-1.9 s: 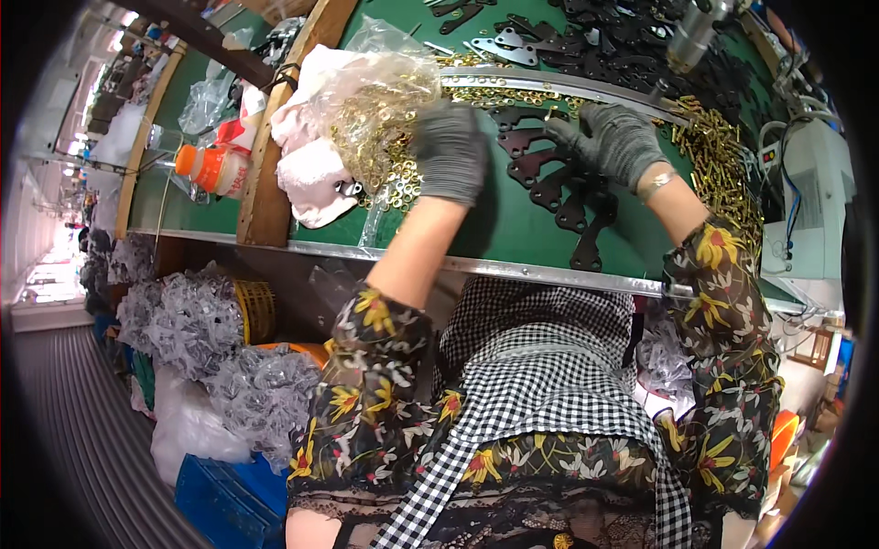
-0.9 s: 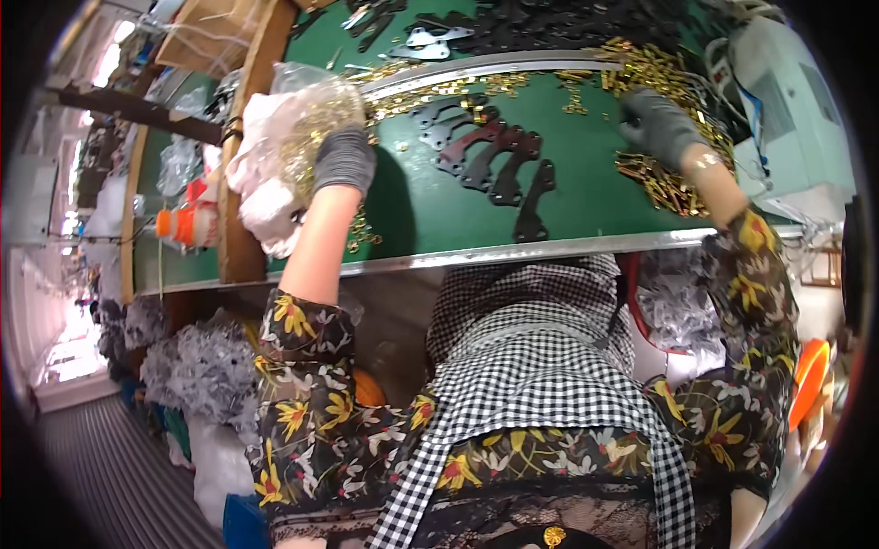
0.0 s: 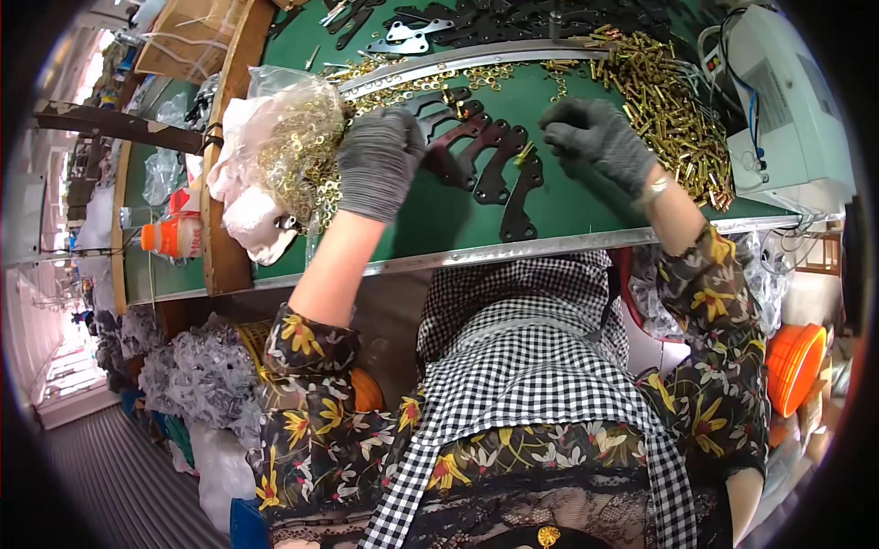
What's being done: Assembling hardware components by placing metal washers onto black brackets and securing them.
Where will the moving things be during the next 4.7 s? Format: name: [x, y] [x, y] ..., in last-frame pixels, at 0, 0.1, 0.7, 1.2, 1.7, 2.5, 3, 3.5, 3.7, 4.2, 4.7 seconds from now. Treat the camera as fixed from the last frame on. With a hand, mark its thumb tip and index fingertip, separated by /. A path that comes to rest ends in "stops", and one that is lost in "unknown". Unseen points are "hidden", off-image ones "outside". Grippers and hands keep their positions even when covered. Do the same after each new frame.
black metal bracket: [452, 136] [452, 136] [491, 122] [476, 114] [462, 114] [457, 117] [460, 118] [449, 125] [453, 125] [447, 125] [455, 136]
brass bolt: [523, 152] [523, 152] [504, 130] [487, 112] [475, 109] [480, 107] [482, 104] [475, 107] [480, 102] [475, 102] [485, 121]
left hand: [406, 132]/[407, 126] [454, 127]/[455, 121] [477, 135]/[479, 122] [478, 132]/[472, 118] [473, 132]/[473, 120] [483, 133]/[475, 122] [484, 130]/[479, 113] [474, 125]/[466, 108] [477, 123]/[467, 105] [472, 124]/[467, 106] [431, 128]/[419, 114]
right hand: [546, 127]/[543, 125] [545, 129]/[547, 128] [531, 164]/[531, 150] [502, 102]/[500, 95] [492, 124]/[492, 110] [508, 126]/[499, 112] [492, 123]/[512, 115] [484, 122]/[506, 118] [486, 123]/[515, 121] [491, 118]/[512, 114] [521, 94]/[551, 85]

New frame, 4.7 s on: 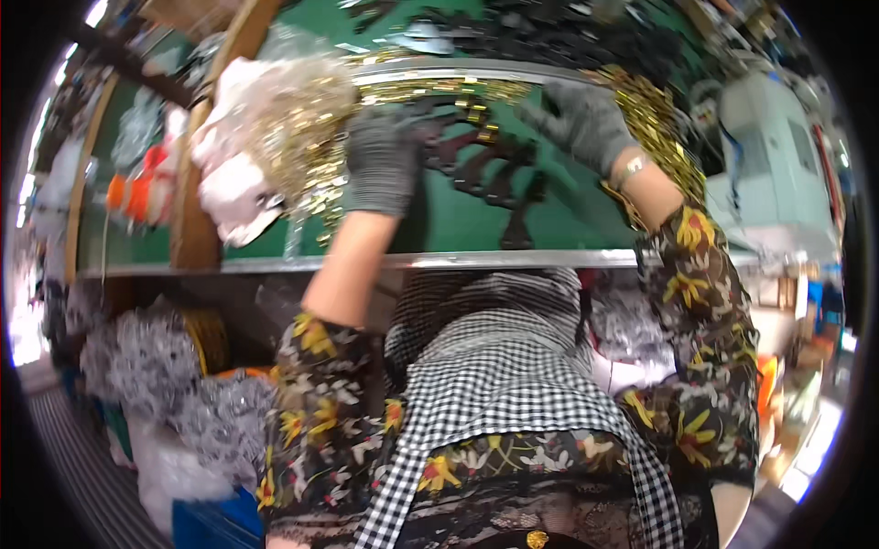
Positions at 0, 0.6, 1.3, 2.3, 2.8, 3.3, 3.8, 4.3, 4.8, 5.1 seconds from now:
black metal bracket: [478, 163] [478, 163] [503, 141] [487, 151] stops
brass bolt: hidden hidden [532, 150] [498, 149] [486, 145] [493, 144] [492, 142] [501, 144] stops
left hand: [423, 130]/[413, 114] [371, 141]/[367, 132] [501, 145]/[485, 142] [478, 158]/[467, 150] [480, 157]/[470, 150] [485, 157]/[472, 150] [482, 155]/[470, 149] [338, 132]/[320, 138] [326, 134]/[323, 127] [321, 135]/[320, 123]
right hand: [522, 110]/[548, 107] [599, 165]/[599, 153] [532, 139]/[527, 134] [502, 146]/[497, 131] [495, 144]/[510, 139] [495, 141]/[522, 157] [487, 142]/[516, 153] [611, 147]/[617, 140] [596, 176]/[597, 165] [588, 156]/[591, 144]

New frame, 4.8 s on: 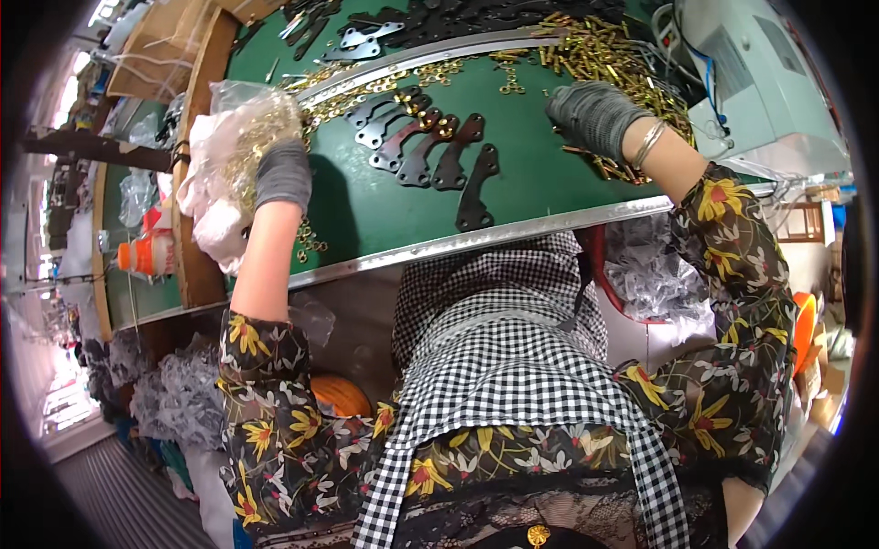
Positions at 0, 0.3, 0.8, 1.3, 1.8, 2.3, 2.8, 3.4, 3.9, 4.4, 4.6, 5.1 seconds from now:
black metal bracket: [455, 151] [455, 151] [472, 122] [461, 135] [462, 138] [460, 140] [462, 139] [465, 140] [466, 137] [475, 133] stops
brass bolt: hidden [544, 99] [511, 113] [484, 120] [472, 130] [463, 127] [465, 131] [463, 130] [462, 129] [468, 126] [464, 127] [457, 128]
left hand: [295, 159]/[293, 152] [288, 162]/[286, 151] [473, 154]/[482, 135] [460, 175]/[456, 156] [467, 175]/[462, 157] [466, 173]/[461, 156] [465, 175]/[461, 158] [466, 174]/[462, 157] [469, 170]/[467, 155] [477, 171]/[473, 157] [473, 174]/[472, 154] [478, 175]/[472, 161]
right hand: [569, 130]/[568, 118] [546, 111]/[548, 97] [514, 109]/[515, 101] [488, 116]/[488, 105] [484, 125]/[488, 115] [484, 134]/[478, 121] [488, 129]/[478, 119] [488, 127]/[491, 122] [487, 125]/[484, 122] [480, 119]/[513, 119] [478, 119]/[503, 116] [473, 127]/[502, 118]

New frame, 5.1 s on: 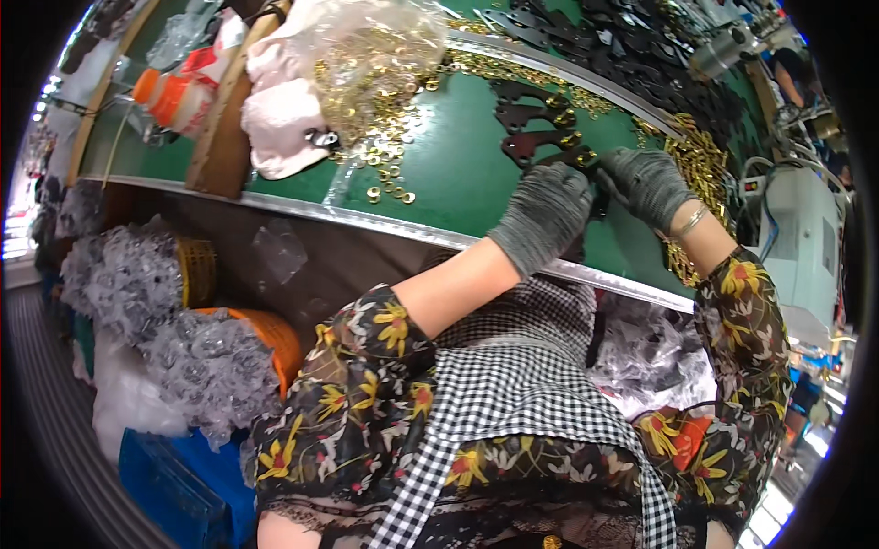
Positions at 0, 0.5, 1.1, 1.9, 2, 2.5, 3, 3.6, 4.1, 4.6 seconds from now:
black metal bracket: [593, 176] [582, 175] [574, 174] stops
black metal bracket: [589, 220] [589, 220] [589, 220] [589, 196] [589, 196] [598, 209] [591, 208] [588, 210] [590, 210] [599, 203]
brass bolt: hidden hidden hidden [650, 217] [635, 210] [608, 205] [600, 206] [597, 203] [600, 201] [616, 198]
left hand: [578, 209]/[578, 195] [571, 205]/[572, 190] [379, 192]/[382, 181] [579, 197]/[572, 190] [580, 196]/[573, 187] [587, 238]/[587, 224] [583, 240]/[587, 229] [580, 248]/[584, 232] [582, 250]/[583, 236] [593, 246]/[594, 226]
right hand: [597, 169]/[615, 175] [597, 173]/[609, 177] [681, 211]/[689, 211] [657, 208]/[650, 200] [644, 204]/[633, 202] [609, 211]/[608, 198] [604, 214]/[604, 197] [603, 218]/[606, 206] [598, 219]/[592, 199] [687, 125]/[691, 130]

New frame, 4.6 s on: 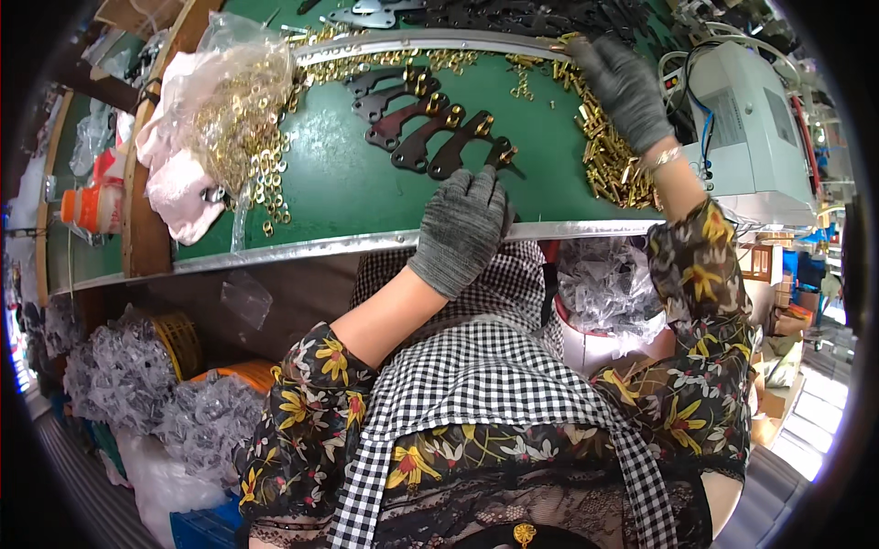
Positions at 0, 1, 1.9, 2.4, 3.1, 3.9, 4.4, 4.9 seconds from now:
black metal bracket: [400, 117] [400, 117] [400, 117] [400, 117] [400, 117] [400, 117] [419, 117] [418, 117]
black metal bracket: [422, 135] [422, 135] [422, 135] [422, 135] [422, 135] [431, 130] [438, 154] [438, 154]
black metal bracket: [457, 143] [457, 143] [457, 143] [468, 141] [462, 142] [468, 164] stops
black metal bracket: [494, 162] [497, 155] [497, 159] [495, 191] stops
silver pneumatic screwdriver: hidden [567, 30] [587, 73] [566, 34] [549, 30] [514, 23] outside outside
left hand: [504, 208]/[498, 187] [511, 216]/[498, 181] [510, 214]/[503, 183] [490, 200]/[476, 170] [485, 200]/[464, 163] [454, 172]/[435, 143] [412, 136]/[406, 124] [414, 144]/[410, 127]
right hand: [566, 48]/[577, 52] outside [537, 67]/[550, 49] outside [506, 15]/[511, 9] [462, 21]/outside [431, 2]/outside outside

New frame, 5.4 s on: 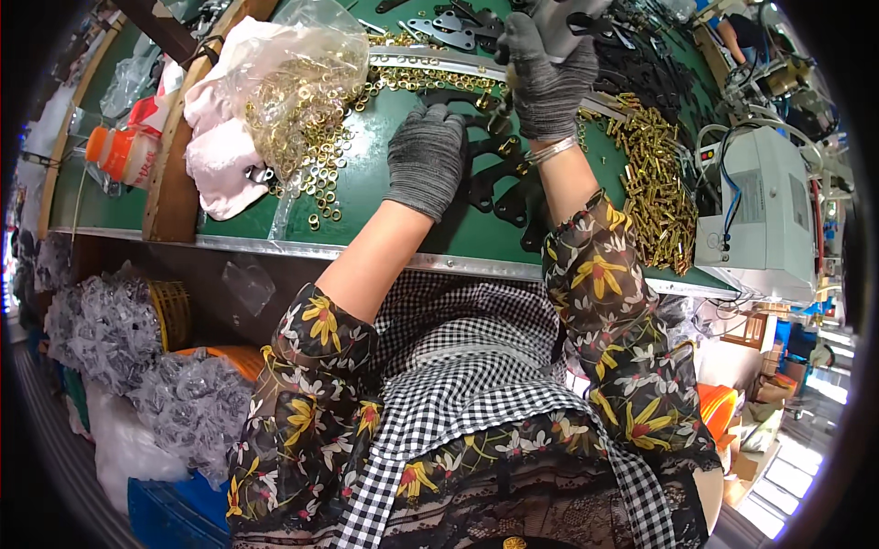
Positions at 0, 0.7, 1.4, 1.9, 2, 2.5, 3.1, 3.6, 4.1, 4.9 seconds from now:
black metal bracket: [452, 96] [453, 86] [465, 97] [470, 98] [469, 100] [466, 105] [433, 108] [421, 108] [434, 93] [443, 92]
black metal bracket: [485, 147] [485, 147] [485, 147] [485, 147] [485, 147] [485, 147] [512, 148] [560, 143] [612, 140] hidden
black metal bracket: [492, 177] [492, 177] [492, 177] [492, 177] [492, 177] [492, 177] [492, 177] [479, 184] [603, 156] hidden
black metal bracket: [518, 198] [518, 198] [518, 198] [518, 198] [518, 198] [518, 198] [518, 198] [504, 205] [621, 156] hidden
black metal bracket: [536, 231] [536, 231] [536, 231] [536, 231] [536, 231] [536, 231] [536, 231] [529, 227] [613, 187] [684, 100]
silver pneumatic screwdriver: [556, 25] outside [555, 3] [552, 22] [553, 26] [590, 29] [578, 45] stops
left hand: [461, 132]/[454, 126] [448, 107]/[442, 99] [457, 120]/[446, 114] [463, 120]/[453, 114] [462, 120]/[452, 113] [463, 118]/[450, 103] [496, 126]/[487, 113] [479, 141]/[479, 123] [486, 114]/[474, 109] [485, 123]/[477, 100]
right hand: [512, 22]/[537, 4] outside outside [506, 7]/outside [505, 7]/outside outside [568, 168]/[599, 140] [494, 163]/[498, 145] [563, 181]/[566, 159] [672, 110]/[663, 102]

